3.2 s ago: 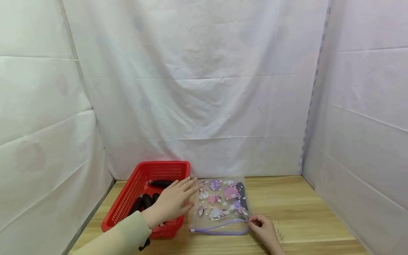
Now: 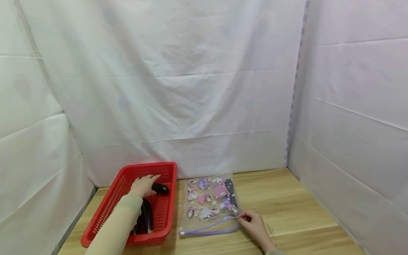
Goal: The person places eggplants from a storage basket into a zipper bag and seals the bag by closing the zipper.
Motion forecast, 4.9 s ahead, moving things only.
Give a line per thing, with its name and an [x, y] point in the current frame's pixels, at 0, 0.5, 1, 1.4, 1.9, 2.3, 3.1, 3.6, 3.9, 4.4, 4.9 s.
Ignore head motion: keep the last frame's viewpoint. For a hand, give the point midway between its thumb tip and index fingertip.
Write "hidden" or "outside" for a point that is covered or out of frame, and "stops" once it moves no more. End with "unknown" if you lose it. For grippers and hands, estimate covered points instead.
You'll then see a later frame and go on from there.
left hand: [156, 185] [156, 189] [156, 191] [157, 190] [160, 191] [161, 192] [161, 195] [161, 196] [161, 195] [159, 199] [159, 195]

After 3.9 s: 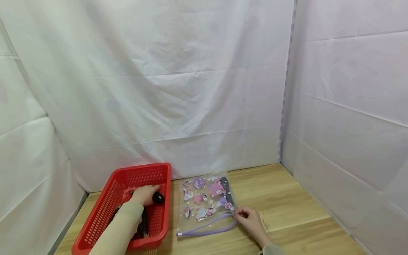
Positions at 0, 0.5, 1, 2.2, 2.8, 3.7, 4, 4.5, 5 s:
dark purple eggplant: [151, 195] [150, 196] [151, 194] [147, 189] [143, 188] [143, 189] [146, 189] [149, 191] [154, 193]
left hand: [157, 197] [154, 201] [155, 197] [150, 191] [146, 191] [147, 192] [150, 191] [153, 194] [159, 196]

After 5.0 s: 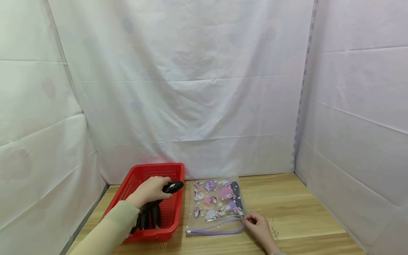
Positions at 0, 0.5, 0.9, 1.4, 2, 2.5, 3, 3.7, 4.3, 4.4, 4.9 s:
dark purple eggplant: [167, 190] [174, 193] [179, 196] [186, 202] [194, 211] [202, 221] [209, 236] [217, 235] [220, 233] [221, 232] [222, 228]
left hand: [171, 193] [180, 196] [184, 199] [192, 207] [200, 216] [207, 226] [214, 242] [222, 242] [224, 237] [224, 236] [225, 231]

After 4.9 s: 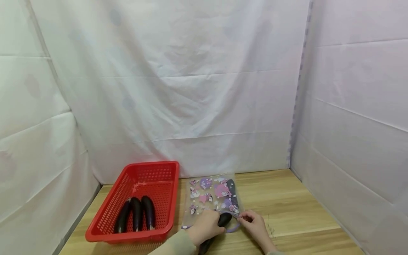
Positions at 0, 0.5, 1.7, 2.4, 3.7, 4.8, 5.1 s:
dark purple eggplant: [218, 227] [219, 226] [221, 220] [220, 223] [218, 223] [224, 213] [225, 211]
left hand: [221, 229] [221, 229] [222, 224] [221, 230] [216, 246] [226, 232] [229, 227]

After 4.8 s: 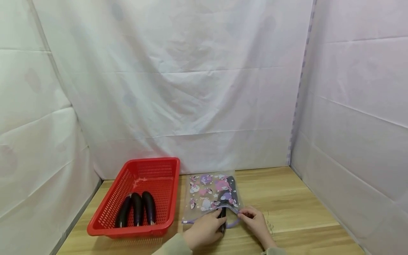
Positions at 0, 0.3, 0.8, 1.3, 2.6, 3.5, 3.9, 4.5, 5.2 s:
dark purple eggplant: [223, 210] [224, 208] [225, 204] stops
left hand: [225, 228] [228, 224] [230, 218] [229, 211] [232, 224] [229, 242] [225, 247] [209, 233] [176, 194]

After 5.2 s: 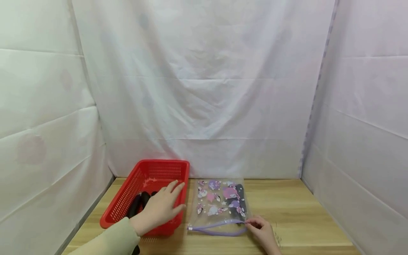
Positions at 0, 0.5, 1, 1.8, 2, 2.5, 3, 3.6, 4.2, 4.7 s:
dark purple eggplant: [157, 207] [157, 207] [157, 207] [160, 206] [160, 206] [163, 201] [166, 198] [165, 197] [165, 198] [164, 194]
left hand: [184, 196] [165, 183] [165, 195] [163, 204] [163, 206] [166, 202] stops

